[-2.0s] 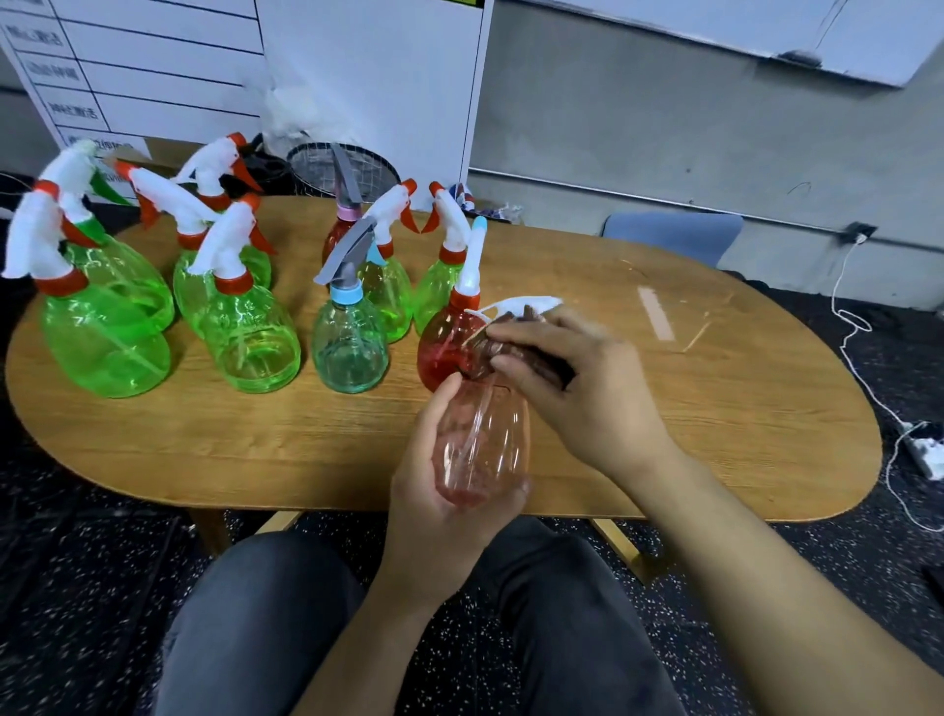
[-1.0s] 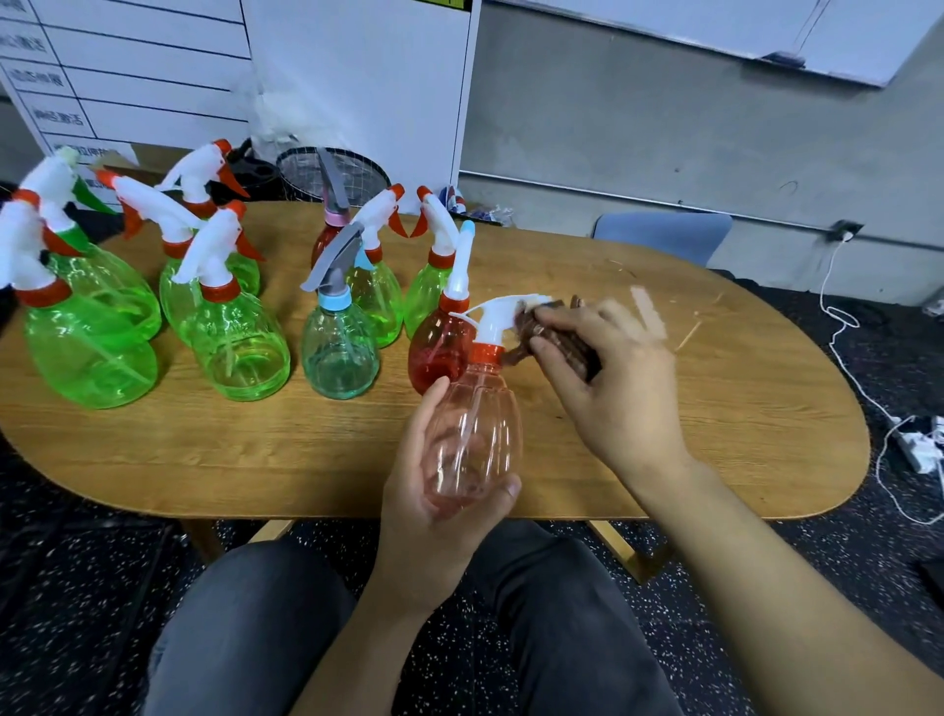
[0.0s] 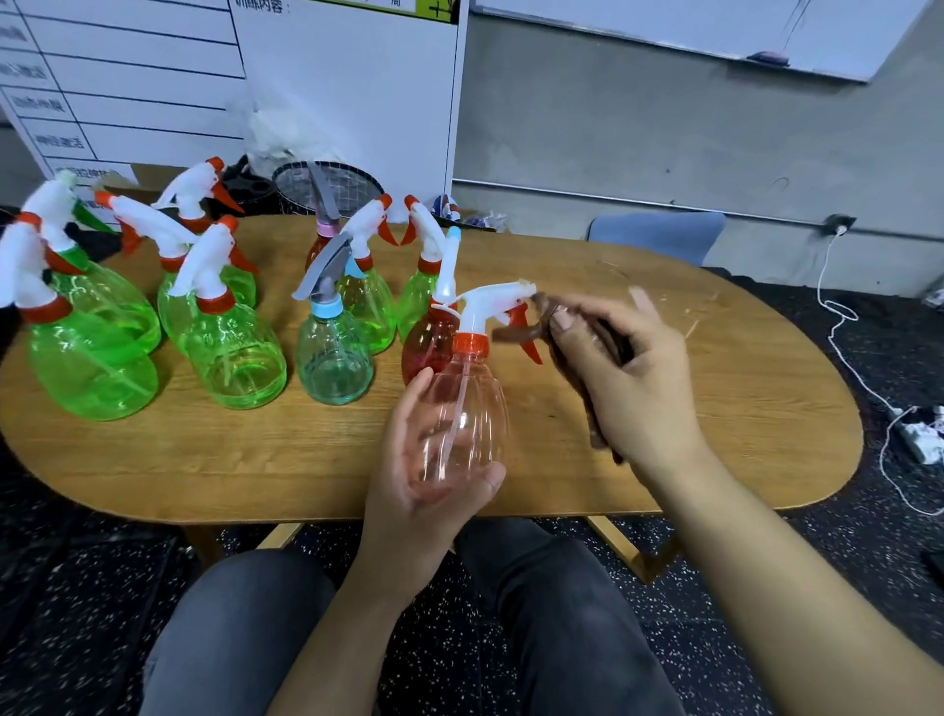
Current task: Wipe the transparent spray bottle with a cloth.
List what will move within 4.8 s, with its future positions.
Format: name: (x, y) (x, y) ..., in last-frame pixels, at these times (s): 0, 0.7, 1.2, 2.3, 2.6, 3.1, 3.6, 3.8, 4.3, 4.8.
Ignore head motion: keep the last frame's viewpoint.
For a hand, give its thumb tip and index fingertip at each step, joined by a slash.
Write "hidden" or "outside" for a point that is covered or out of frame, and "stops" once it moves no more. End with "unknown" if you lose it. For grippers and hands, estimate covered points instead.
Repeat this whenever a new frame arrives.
transparent pink spray bottle: (460, 413) (533, 378) (648, 332) (825, 324) (717, 337) (657, 368) (598, 369) (564, 381) (546, 387) (550, 380)
brown cloth: (587, 343) (669, 397) outside hidden outside (823, 392) (664, 419) (627, 414) (607, 411) (614, 424)
left hand: (499, 474)/(429, 375) (618, 461)/(522, 304) (796, 399)/(688, 172) outside/(877, 160) (831, 464)/(755, 219) (701, 440)/(667, 280) (638, 415)/(595, 334) (598, 428)/(547, 331) (570, 431)/(524, 328) (597, 445)/(513, 272)
right hand: (561, 325)/(552, 307) (629, 339)/(611, 312) (913, 287)/(833, 168) outside outside (782, 343)/(773, 317) (656, 388)/(642, 374) (616, 392)/(607, 375) (596, 406)/(606, 372) (668, 410)/(680, 333)

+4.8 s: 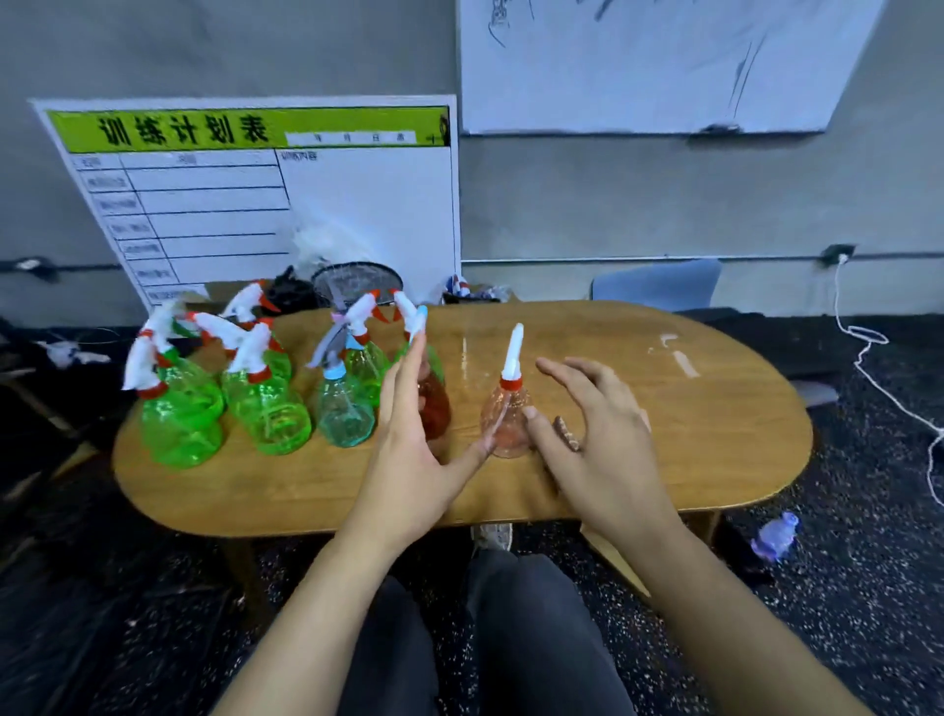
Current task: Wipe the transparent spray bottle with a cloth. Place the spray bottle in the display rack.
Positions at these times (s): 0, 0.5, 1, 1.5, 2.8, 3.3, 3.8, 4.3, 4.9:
green spray bottle with red trigger: (177, 424) (177, 424) (177, 424) (177, 424) (191, 429) (193, 430) (150, 407) outside outside
green spray bottle with red trigger: (273, 413) (273, 413) (273, 413) (273, 413) (270, 408) (278, 414) (230, 393) (36, 348) outside
left hand: (492, 440)/(419, 333) (386, 443)/(361, 384) (281, 291)/(252, 237) (110, 276)/(43, 210) (164, 362)/(158, 379) (173, 373)/(173, 380) (120, 347)/(114, 355) outside outside
right hand: (529, 410)/(537, 360) (422, 438)/(426, 396) (323, 279)/(332, 262) (140, 215)/(167, 205) (233, 333)/(285, 311) (245, 346)/(273, 332) (188, 312)/(205, 323) outside outside

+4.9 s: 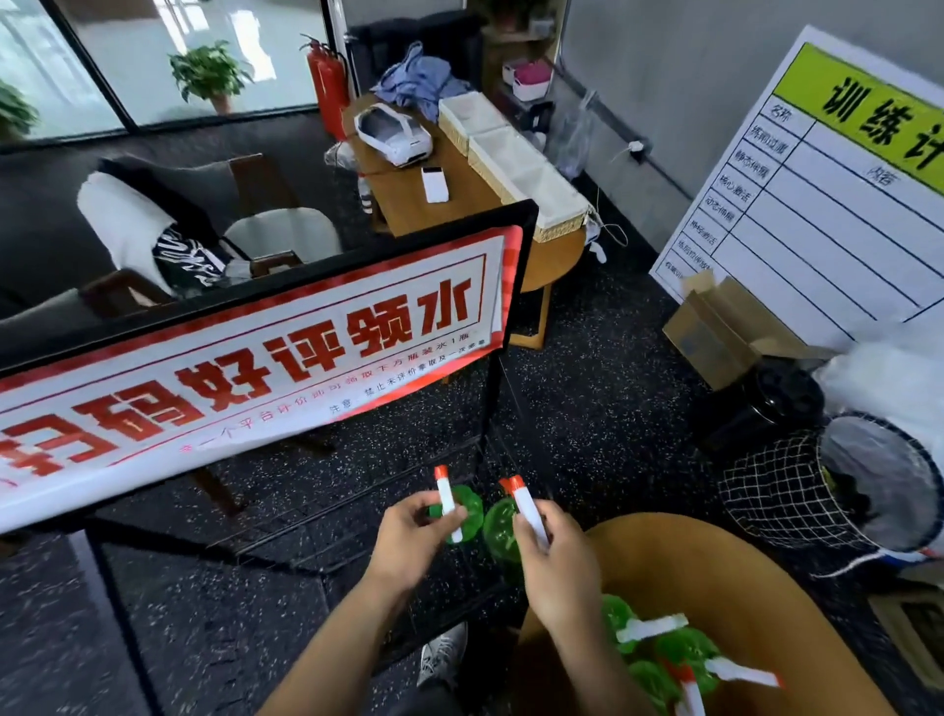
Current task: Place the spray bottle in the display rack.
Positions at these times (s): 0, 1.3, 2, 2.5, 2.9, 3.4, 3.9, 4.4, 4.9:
green spray bottle with red trigger: (456, 511) (432, 478) (422, 486) stops
green spray bottle with red trigger: (509, 528) (466, 464) stops
green spray bottle with green trigger: (615, 623) (615, 623) (615, 623) (615, 623) (617, 627) (616, 637) (600, 639) (485, 594) (461, 543)
green spray bottle with red trigger: (656, 689) (656, 689) (656, 689) (656, 689) (653, 700) (646, 705) (652, 670) (539, 613) (513, 555)
left hand: (464, 514)/(461, 508) (436, 468)/(429, 469) (468, 529)/(440, 517) (639, 643)/(626, 608) (659, 639)/(642, 604) (656, 640)/(643, 629) (634, 634)/(632, 648) (507, 585)/(506, 588) (474, 554)/(467, 538)
right hand: (518, 516)/(517, 510) (475, 450)/(477, 438) (494, 534)/(498, 523) (671, 690)/(676, 679) outside/(719, 711) (689, 710)/(685, 715) (687, 673)/(686, 670) (564, 613)/(563, 602) (515, 531)/(522, 518)

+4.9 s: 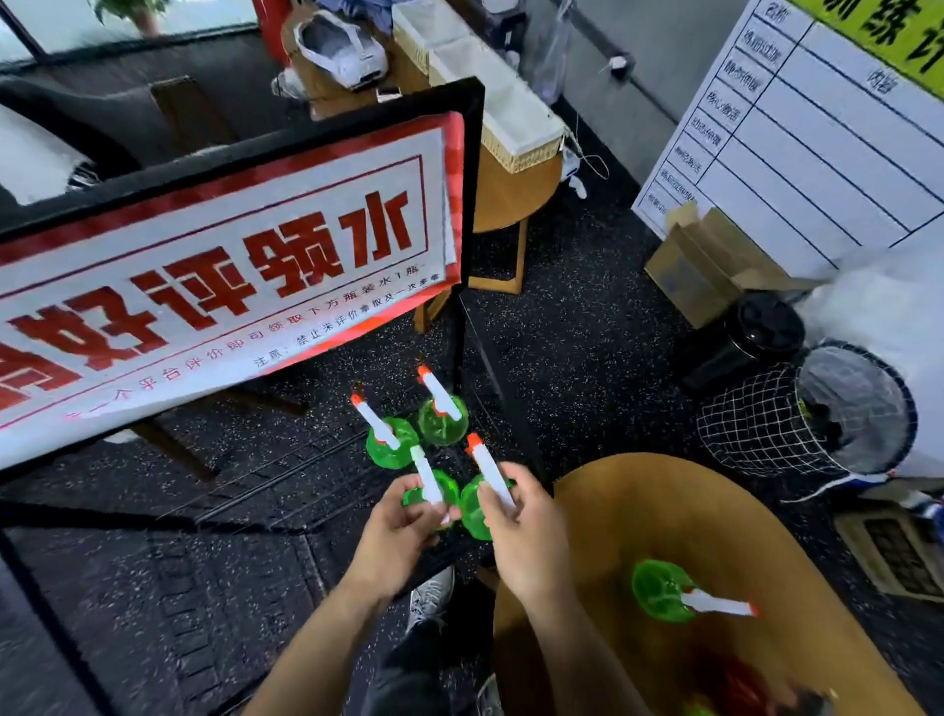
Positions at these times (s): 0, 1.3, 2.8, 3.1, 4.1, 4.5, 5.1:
green spray bottle with green trigger: (432, 496) (426, 476) stops
green spray bottle with red trigger: (485, 505) (475, 480) stops
green spray bottle with red trigger: (665, 590) (665, 590) (665, 590) (665, 591) (697, 564) (625, 572) (400, 557)
red spray bottle with gray sprayer: (740, 689) (740, 689) (740, 689) (740, 689) (752, 620) (687, 611) (460, 565)
left hand: (442, 509)/(435, 492) (431, 490)/(414, 472) (771, 655)/(754, 603) (735, 615)/(712, 561) (779, 604)/(770, 610) (708, 604)/(697, 630) (409, 552)/(407, 591)
right hand: (483, 482)/(492, 468) (470, 473)/(487, 452) outside outside (849, 661)/(840, 654) (775, 630)/(762, 622) (455, 570)/(460, 562)

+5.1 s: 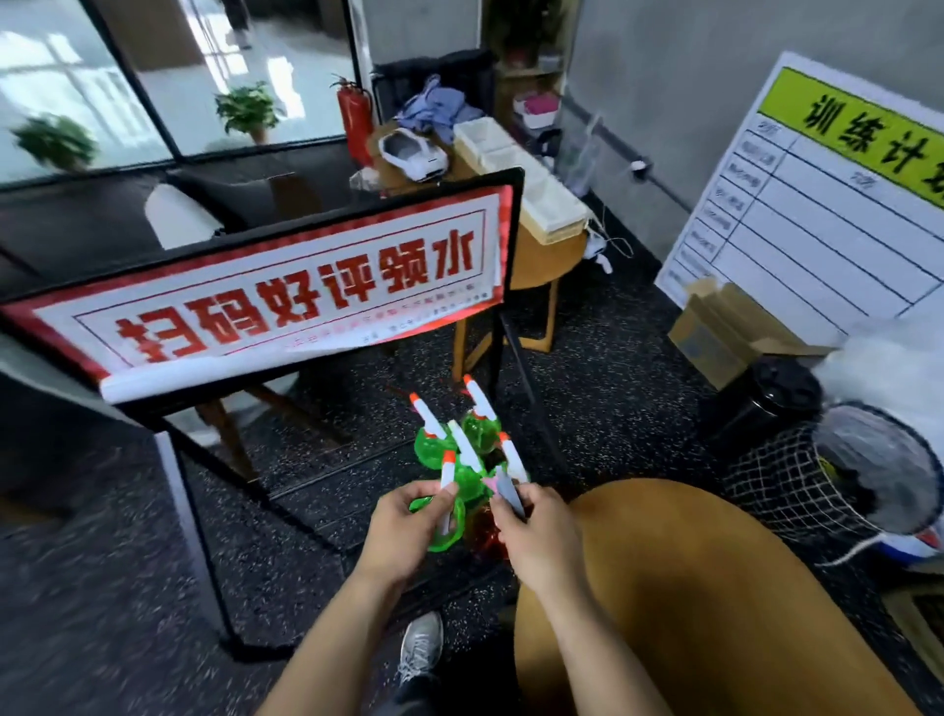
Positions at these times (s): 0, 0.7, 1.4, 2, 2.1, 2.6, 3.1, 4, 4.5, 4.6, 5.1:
green spray bottle with red trigger: (441, 520) (399, 473) (401, 469) (396, 458) stops
red spray bottle with gray sprayer: (490, 527) (429, 503) (422, 499) stops
teal spray bottle with gray sprayer: outside outside outside outside outside outside outside outside (468, 568) (428, 552) (347, 499)
red spray bottle with white sprayer: outside outside outside outside outside outside outside outside (502, 606) (461, 580) (371, 512)
left hand: (454, 486)/(452, 514) (388, 446)/(391, 458) (390, 442)/(391, 442) (392, 447)/(383, 449) (419, 457)/(415, 450) (689, 665)/(683, 640) outside outside/(709, 715) (486, 553)/(491, 536) (437, 530)/(439, 513) (332, 471)/(330, 450)
right hand: (489, 493)/(492, 502) (412, 478)/(420, 481) (409, 476)/(422, 470) (432, 484)/(446, 462) (453, 489)/(467, 467) (694, 679)/(717, 658) outside outside (515, 584)/(516, 600) (475, 558)/(476, 573) (350, 511)/(367, 513)

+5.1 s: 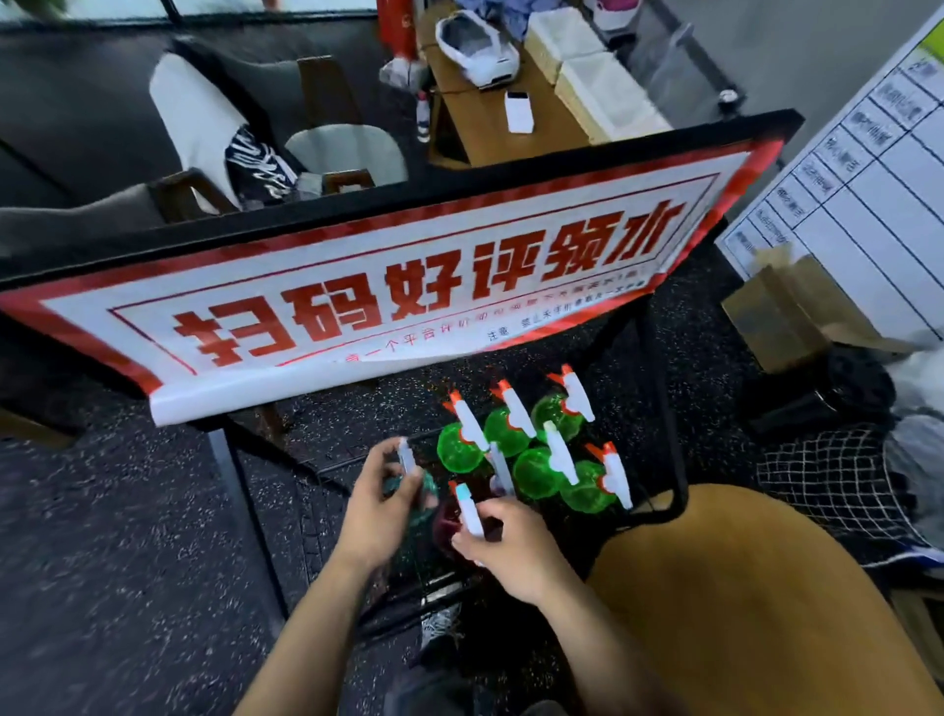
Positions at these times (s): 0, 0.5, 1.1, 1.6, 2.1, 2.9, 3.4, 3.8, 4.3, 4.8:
teal spray bottle with gray sprayer: (411, 490) (417, 459) stops
red spray bottle with white sprayer: (457, 527) (446, 510) (440, 507) stops
green spray bottle with red trigger: outside outside outside outside outside outside outside outside (707, 688) (502, 590)
green spray bottle with red trigger: outside outside outside outside outside outside outside outside outside (556, 606)
left hand: (414, 476)/(410, 450) (415, 442)/(411, 418) (411, 436)/(400, 410) (483, 485)/(471, 457) (765, 668)/(759, 631) outside outside outside outside/(823, 698) (540, 594)/(554, 559)
right hand: (446, 538)/(460, 535) (442, 526)/(443, 507) (438, 521)/(455, 481) (537, 569)/(549, 526) outside/(778, 685) outside outside outside outside (588, 599)/(583, 581)

